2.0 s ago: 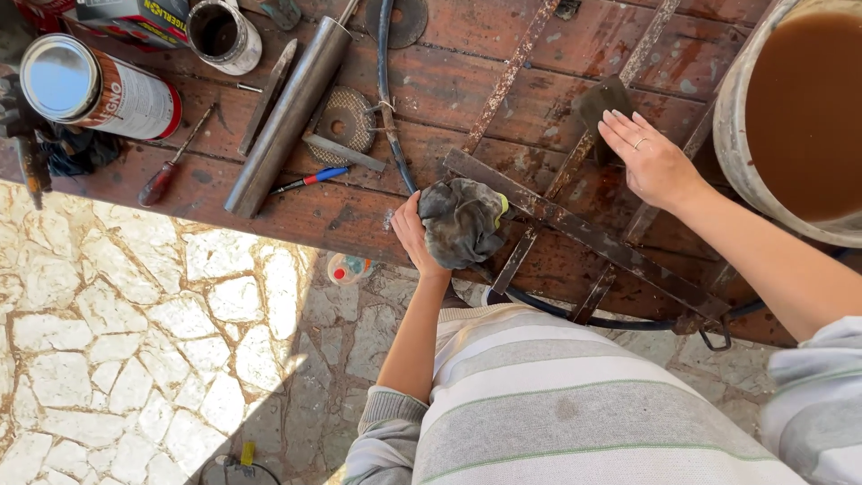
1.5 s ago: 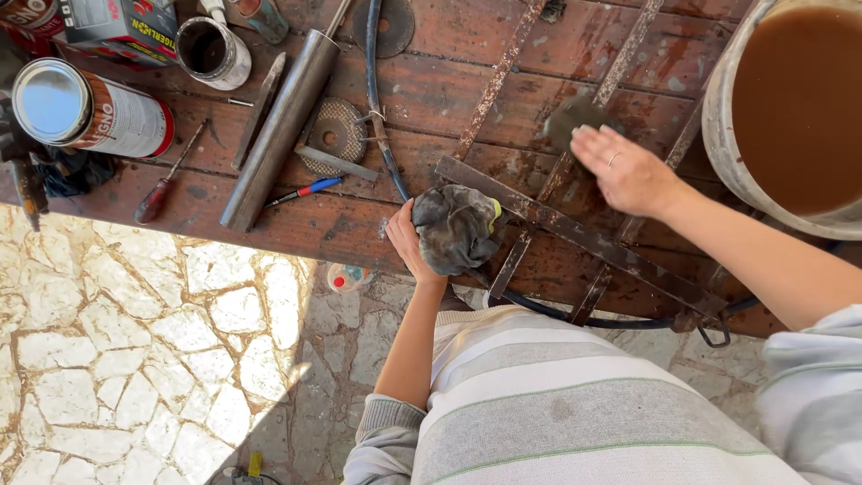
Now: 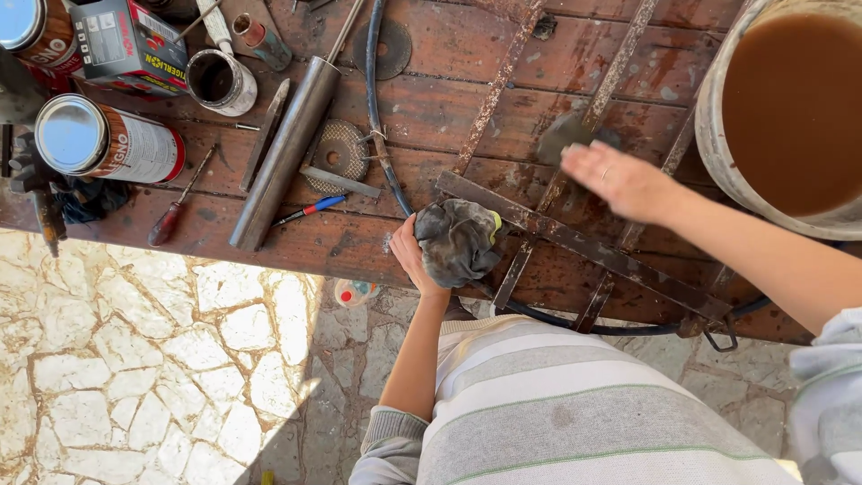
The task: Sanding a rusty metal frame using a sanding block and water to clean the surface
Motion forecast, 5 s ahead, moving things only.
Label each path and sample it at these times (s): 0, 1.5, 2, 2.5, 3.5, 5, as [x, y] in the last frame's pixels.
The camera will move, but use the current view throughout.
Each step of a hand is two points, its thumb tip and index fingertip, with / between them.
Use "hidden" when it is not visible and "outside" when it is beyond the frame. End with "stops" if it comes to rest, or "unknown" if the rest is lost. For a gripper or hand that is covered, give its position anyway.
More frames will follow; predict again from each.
dark sandpaper sheet: [567, 140] [582, 122] [547, 179] [568, 143] [556, 156] [846, 128]
grey rag with green trim: [457, 241] [459, 240] [458, 242] [457, 239] [457, 238] [584, 132]
left hand: [427, 230]/[412, 210] [430, 229]/[414, 210] [427, 230]/[414, 210] [428, 230]/[413, 210] [421, 232]/[413, 207] [609, 131]/[625, 73]
right hand: [603, 185]/[556, 171] [611, 171]/[566, 160] [593, 196]/[554, 187] [602, 178]/[563, 164] [600, 183]/[558, 167] outside

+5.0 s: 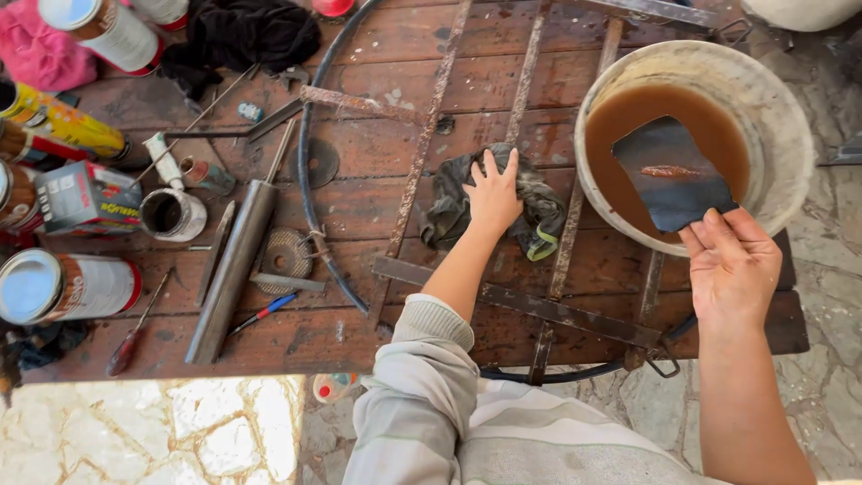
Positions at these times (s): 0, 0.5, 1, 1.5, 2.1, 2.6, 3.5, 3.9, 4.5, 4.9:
dark sandpaper sheet: [671, 172] [688, 135] [645, 191] [495, 219] [472, 244] [491, 194] [510, 145] [504, 157] [502, 131] [501, 138]
grey rag with green trim: [496, 202] [494, 226] [496, 274] [316, 304] [368, 287] [370, 286] [363, 277] stops
left hand: [516, 198]/[515, 151] [490, 229]/[505, 203] [456, 283]/[482, 260] [331, 346]/[311, 328] [365, 313]/[350, 293] [371, 321]/[354, 296] [365, 319]/[352, 291] [367, 319]/[358, 289] [372, 315]/[366, 288] [372, 316]/[367, 290]
right hand: [706, 213]/[719, 235] [701, 147]/[699, 127] [679, 191]/[656, 177] [525, 244]/[507, 235] [488, 283]/[469, 252] [495, 256]/[478, 223] [495, 203]/[490, 169] [491, 208]/[489, 174] [464, 182]/[494, 148] [450, 183]/[494, 152]

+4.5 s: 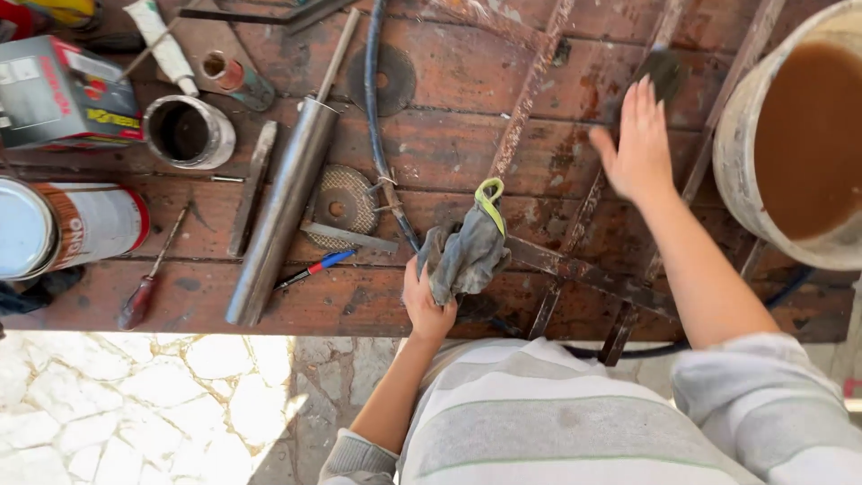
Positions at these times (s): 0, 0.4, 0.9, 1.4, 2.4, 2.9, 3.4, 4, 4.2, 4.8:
dark sandpaper sheet: [656, 78] [655, 89] [679, 69] [667, 104] [657, 99] [635, 129] [652, 81] [649, 46] [649, 51] [626, 135]
grey rag with green trim: [466, 251] [468, 251] [476, 242] [560, 245] stops
left hand: [447, 283]/[441, 251] [447, 284]/[440, 252] [431, 289]/[430, 252] [476, 268]/[459, 219] [642, 180]/[651, 113] [646, 192]/[642, 118] [667, 148]/[659, 72] [660, 102]/[663, 31] [648, 106]/[661, 36] [637, 185]/[635, 113]
right hand: [589, 140]/[626, 96] [578, 140]/[625, 100] [583, 120]/[634, 83] [576, 141]/[622, 107] [685, 358]/[739, 327] [810, 345]/outside outside [695, 252]/[732, 184] [742, 270]/[713, 238] [758, 343]/[836, 303]

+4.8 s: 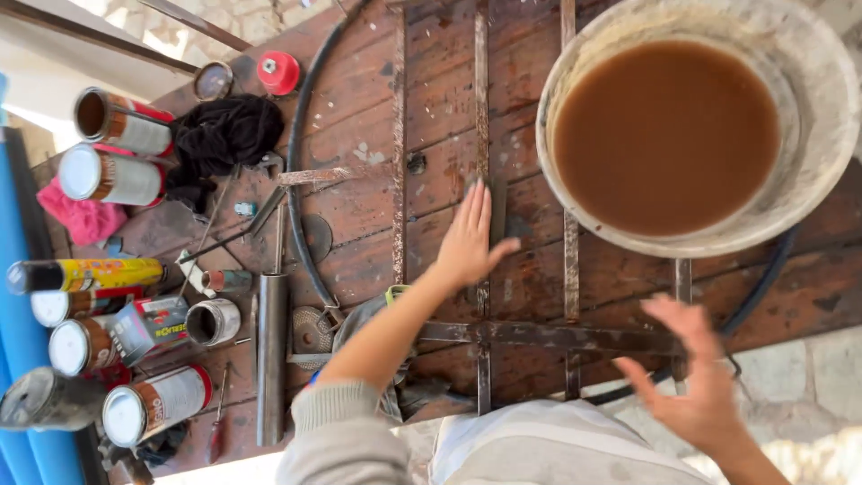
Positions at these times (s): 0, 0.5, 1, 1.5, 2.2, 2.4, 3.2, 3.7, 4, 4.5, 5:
dark sandpaper sheet: [486, 206] [489, 224] [486, 191] [492, 220] [492, 215] [498, 159] [497, 172] [499, 235] [497, 232] [491, 184] [503, 248]
left hand: [518, 240]/[487, 186] [494, 267]/[492, 210] [492, 240]/[495, 181] [486, 257]/[499, 192] [516, 260]/[502, 192] [531, 216]/[500, 153] [523, 227]/[501, 169] [511, 280]/[504, 215] [506, 276]/[503, 210] [514, 236]/[501, 178] [499, 290]/[511, 239]
right hand: [617, 370]/[652, 311] [624, 402]/[695, 370] [583, 421]/[643, 389] [576, 413]/[632, 377] [600, 424]/[657, 391] [599, 423]/[651, 387] [614, 431]/[661, 392] [599, 435]/[646, 393] [594, 434]/[643, 391] [595, 437]/[650, 391] [601, 456]/[658, 414]

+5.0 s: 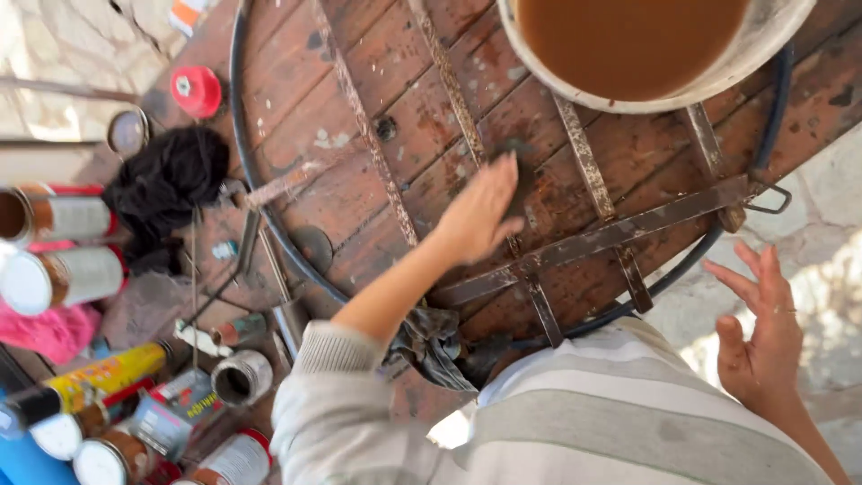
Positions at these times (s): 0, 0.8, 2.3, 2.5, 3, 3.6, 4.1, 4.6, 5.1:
dark sandpaper sheet: [510, 174] [505, 204] [519, 224] [499, 182] [508, 177] [487, 151] [506, 175] [516, 195] [488, 146]
left hand: [524, 218]/[515, 161] [496, 239]/[504, 194] [513, 259]/[519, 214] [506, 239]/[505, 191] [520, 250]/[513, 191] [516, 224]/[502, 161] [510, 245]/[510, 187] [521, 232]/[516, 173] [517, 205]/[497, 140]
right hand: [722, 322]/[767, 252] [712, 332]/[771, 263] [706, 328]/[750, 257] [700, 326]/[742, 253] [712, 324]/[749, 256] [715, 325]/[750, 252] [715, 325]/[745, 254] [704, 323]/[732, 249] [701, 325]/[729, 253]

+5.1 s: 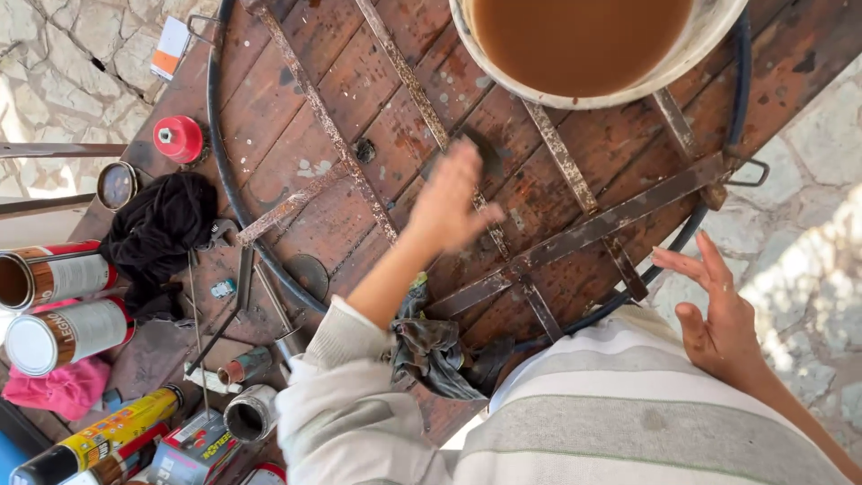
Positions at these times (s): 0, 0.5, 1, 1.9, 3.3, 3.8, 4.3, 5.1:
dark sandpaper sheet: [465, 158] [454, 142] [464, 155] [452, 121] [488, 164] [488, 164] [488, 164] hidden
grey rag with green trim: [427, 350] [427, 350] [427, 350] [427, 350] [410, 426] outside outside outside
left hand: [500, 211]/[473, 150] [506, 196]/[467, 139] [516, 197]/[468, 132] [507, 157]/[447, 113] [446, 484]/[421, 469] outside outside outside
right hand: [688, 309]/[706, 235] [689, 304]/[707, 230] [693, 299]/[714, 222] [735, 329]/[756, 244] outside outside outside outside

